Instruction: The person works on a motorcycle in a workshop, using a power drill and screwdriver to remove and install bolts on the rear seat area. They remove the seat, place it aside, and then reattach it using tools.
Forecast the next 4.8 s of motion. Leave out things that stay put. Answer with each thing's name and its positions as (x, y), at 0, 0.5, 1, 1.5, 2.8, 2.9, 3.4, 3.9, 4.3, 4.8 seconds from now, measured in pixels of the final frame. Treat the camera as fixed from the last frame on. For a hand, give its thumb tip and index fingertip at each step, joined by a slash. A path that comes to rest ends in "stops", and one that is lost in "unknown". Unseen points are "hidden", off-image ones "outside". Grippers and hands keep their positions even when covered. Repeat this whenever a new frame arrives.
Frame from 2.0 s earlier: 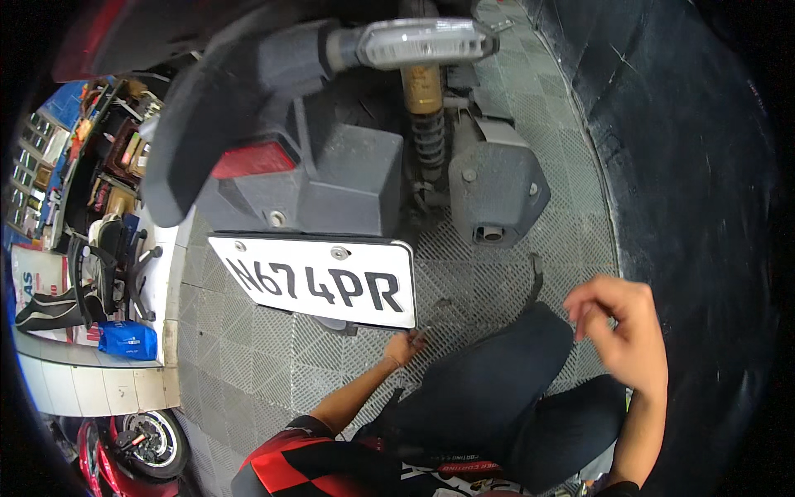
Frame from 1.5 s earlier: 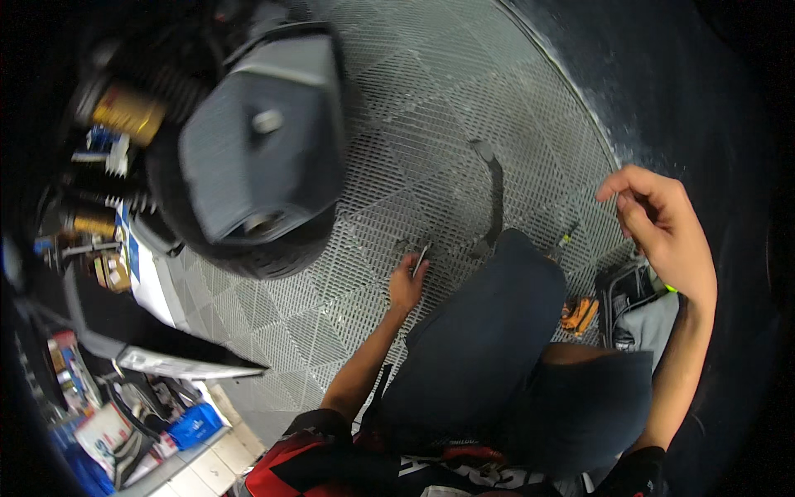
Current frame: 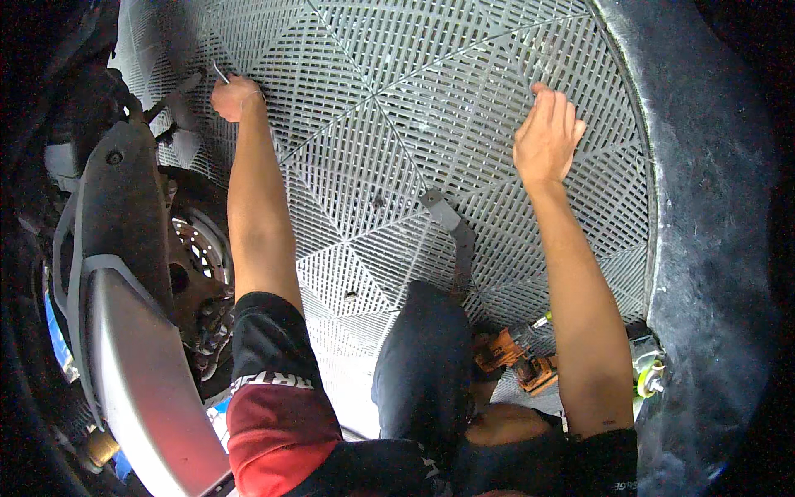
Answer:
silver open-end wrench: (220, 72) (325, 165) (517, 283) (564, 338) (503, 318) (504, 321) (506, 308) (505, 307) (501, 317) (522, 327)
small metal bolt with nut: hidden hidden (556, 309) (572, 356) hidden hidden hidden hidden (520, 335) (534, 346)
left hand: (232, 76)/(229, 83) (342, 163)/(343, 159) (523, 305)/(530, 292) (562, 356)/(566, 349) (514, 337)/(514, 336) (510, 342)/(512, 340) (514, 333)/(513, 327) (514, 332)/(515, 327) (510, 342)/(516, 331) (523, 347)/(527, 335)
right hand: (537, 106)/(535, 88) (530, 88)/(539, 75) (555, 323)/(558, 305) (572, 361)/(572, 353) (536, 333)/(545, 314) (534, 331)/(542, 310) (527, 329)/(536, 314) (525, 331)/(529, 309) (525, 343)/(523, 324) (535, 351)/(540, 343)

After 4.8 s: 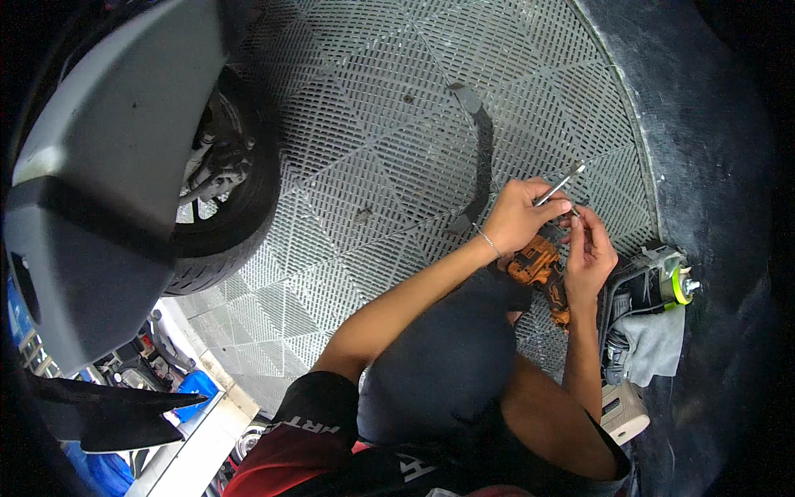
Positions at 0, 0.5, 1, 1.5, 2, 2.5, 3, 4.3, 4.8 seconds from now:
silver open-end wrench: (558, 186) (564, 185) (557, 186) (562, 192) (567, 200) (567, 206) (564, 197) (409, 92) (405, 92)
curved dark metal bracket: (484, 147) (484, 147) (484, 147) (484, 147) (484, 147) (484, 147) (484, 147) (484, 155) (513, 173)
small metal bolt with nut: (574, 211) (580, 212) (576, 213) (577, 214) (579, 216) (579, 221) (576, 215) hidden (600, 149)
left hand: (565, 206)/(565, 201) (572, 208)/(571, 203) (567, 209)/(566, 207) (570, 219)/(570, 208) (570, 221)/(572, 211) (569, 224)/(576, 212) (570, 221)/(572, 210) (412, 107)/(385, 73) (412, 103)/(386, 72)
right hand: (576, 221)/(578, 209) (585, 219)/(579, 208) (578, 221)/(579, 208) (583, 221)/(575, 211) (583, 225)/(580, 214) (587, 223)/(572, 219) (587, 220)/(564, 235) (467, 101)/(481, 88) (573, 140)/(590, 153)

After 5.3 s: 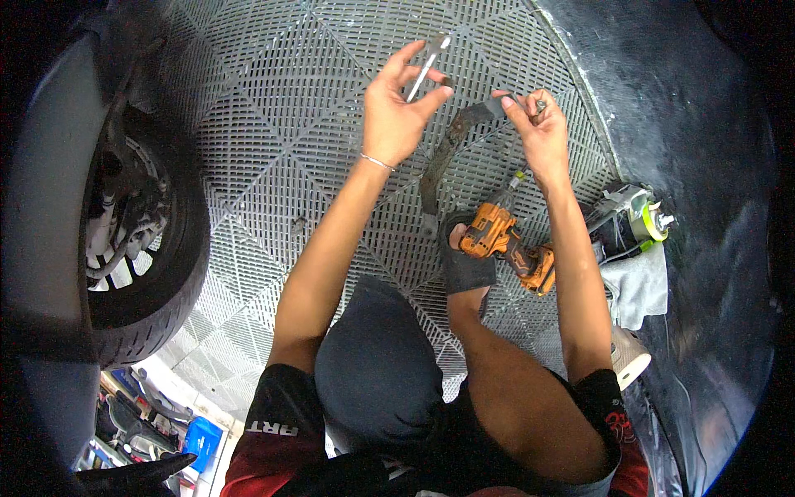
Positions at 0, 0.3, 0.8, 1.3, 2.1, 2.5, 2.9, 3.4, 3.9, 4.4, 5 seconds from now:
silver open-end wrench: (426, 70) (480, 85) (478, 135) (491, 207) hidden hidden outside hidden hidden hidden hidden
curved dark metal bracket: (446, 147) (456, 133) (460, 133) (503, 121) (702, 265) (635, 421) (519, 454) outside (62, 381) hidden hidden
orange cordless impact driver: (504, 245) (504, 245) (504, 245) (518, 253) (496, 295) outside outside (112, 453) hidden hidden hidden
screwdriver bit with yellow-green collar: (519, 175) (519, 175) (519, 175) (518, 177) (456, 227) (329, 463) outside (95, 430) hidden hidden hidden
small metal bolt with nut: (540, 107) (535, 103) (544, 105) (618, 116) hidden hidden hidden hidden hidden hidden hidden
small dark fastener: (447, 82) (490, 103) hidden hidden hidden hidden hidden hidden hidden hidden hidden
left hand: (450, 94)/(424, 45) (491, 110)/(463, 48) (489, 152)/(466, 100) (510, 232)/(476, 209) (443, 316)/(423, 312) outside/(310, 477) outside outside (106, 439)/(109, 439) unknown
right hand: (506, 101)/(528, 112) (498, 100)/(522, 111) (506, 112)/(532, 115) (586, 106)/(604, 109) (736, 342)/(726, 328) (663, 470)/(657, 455) (587, 485)/(582, 480) outside outside/(114, 486) unknown

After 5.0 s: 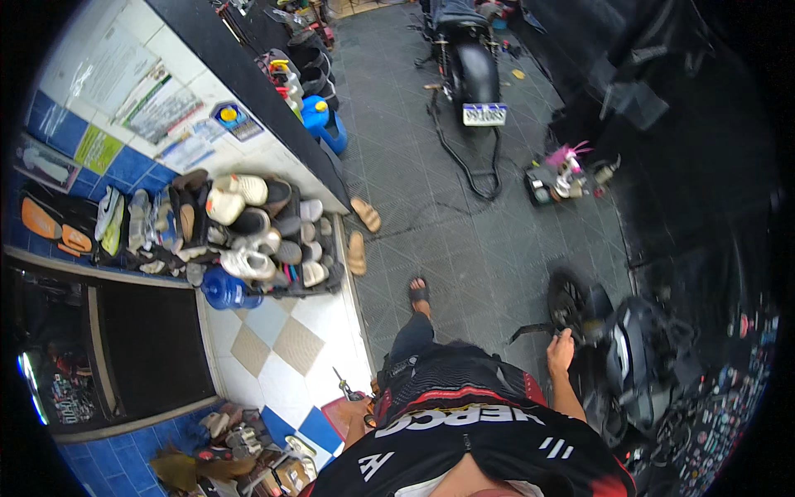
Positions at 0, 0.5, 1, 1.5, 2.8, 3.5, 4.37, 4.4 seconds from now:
silver open-end wrench: (343, 384) (328, 235) (327, 116) hidden outside hidden (378, 2) (379, 2)
curved dark metal bracket: (532, 329) (497, 147) (394, 5) outside (308, 4) hidden outside outside
orange cordless impact driver: (364, 404) (347, 236) (349, 118) (331, 65) outside hidden (375, 1) (376, 1)
left hand: (361, 396)/(339, 403) (345, 238)/(318, 246) (347, 114)/(330, 127) (327, 63)/(313, 73) outside outside outside outside
right hand: (556, 337)/(563, 334) (512, 137)/(516, 127) outside outside outside outside outside outside

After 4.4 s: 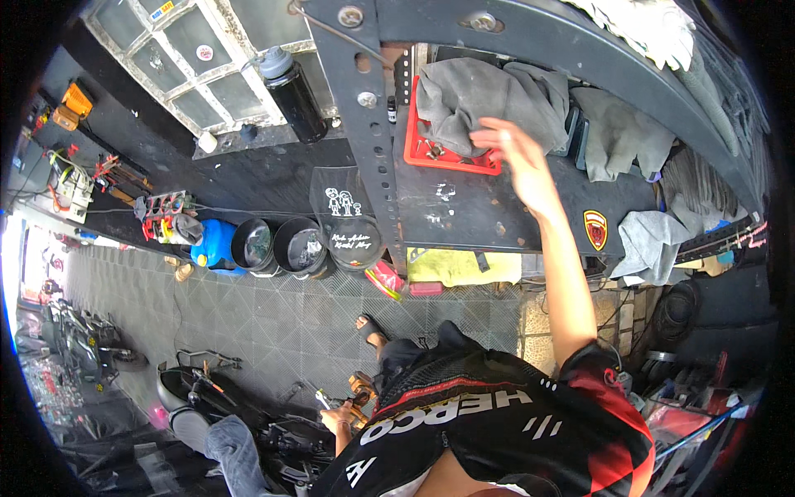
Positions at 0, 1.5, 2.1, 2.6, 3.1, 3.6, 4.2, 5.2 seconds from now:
silver open-end wrench: (324, 400) (225, 362) (145, 344) (108, 326) (95, 323) (82, 306) (73, 295) (60, 323)
orange cordless impact driver: (354, 399) (265, 335) (179, 315) (124, 301) (105, 283) (85, 261) (76, 266) (63, 274)
screwdriver bit with yellow-green collar: hidden (216, 344) (147, 337) (106, 319) (94, 321) (82, 304) hidden hidden
left hand: (348, 404)/(330, 413) (222, 357)/(240, 365) (140, 338)/(146, 331) (103, 318)/(107, 314) (93, 322)/(96, 319) (80, 305)/(83, 303) (70, 294)/(73, 292) (59, 320)/(62, 320)
right hand: (503, 131)/(483, 126) (255, 349)/(242, 340) (163, 321)/(160, 321) (115, 314)/(113, 311) (95, 293)/(98, 291) (78, 271)/(78, 268) (69, 274)/(70, 272) (58, 281)/(58, 280)

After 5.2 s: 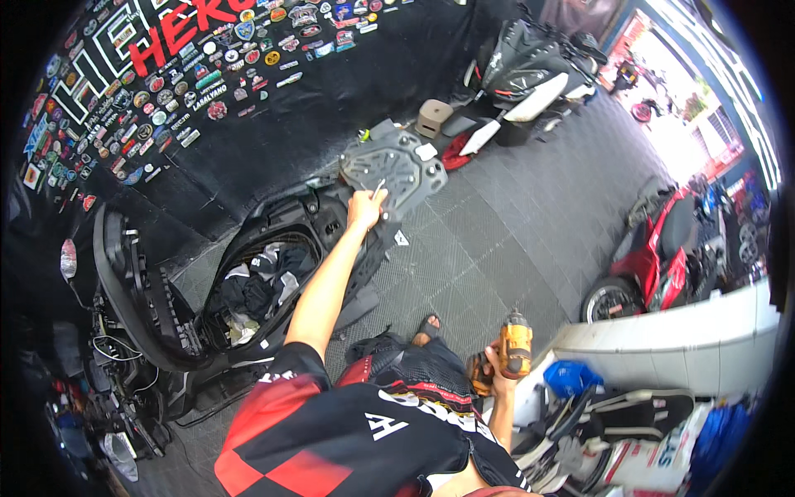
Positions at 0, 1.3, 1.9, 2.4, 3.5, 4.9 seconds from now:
orange cordless impact driver: (507, 352) (461, 147) (386, 174) (400, 170) (390, 172) (390, 172)
black scooter seat with attached storage tub: (255, 283) (255, 283) (255, 283) (255, 283) (265, 290) (230, 292)
left hand: (388, 192)/(380, 205) (372, 199)/(354, 203) (403, 212)/(373, 227) (481, 386)/(470, 384) (270, 342)/(272, 341) (252, 338)/(245, 338)
right hand: (484, 349)/(494, 344) (471, 149)/(457, 141) (391, 184)/(375, 157) (371, 209)/(359, 192) (240, 284)/(234, 270) (257, 272)/(260, 267)

